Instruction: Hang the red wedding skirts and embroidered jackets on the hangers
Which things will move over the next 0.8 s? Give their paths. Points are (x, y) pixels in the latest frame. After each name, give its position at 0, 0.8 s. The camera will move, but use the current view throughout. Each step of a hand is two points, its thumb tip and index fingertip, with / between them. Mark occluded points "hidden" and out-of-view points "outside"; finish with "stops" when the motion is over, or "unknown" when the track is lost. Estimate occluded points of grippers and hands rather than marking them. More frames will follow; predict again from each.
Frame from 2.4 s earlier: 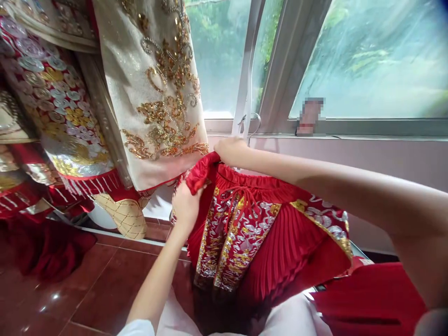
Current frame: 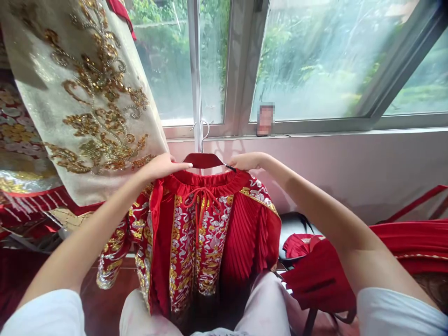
red pleated embroidered skirt: (206, 238) (211, 229)
red embroidered jacket: (133, 233) (146, 222)
left hand: (187, 163)/(173, 172) (192, 169)/(190, 170)
right hand: (231, 179)/(232, 179) (220, 169)/(217, 171)

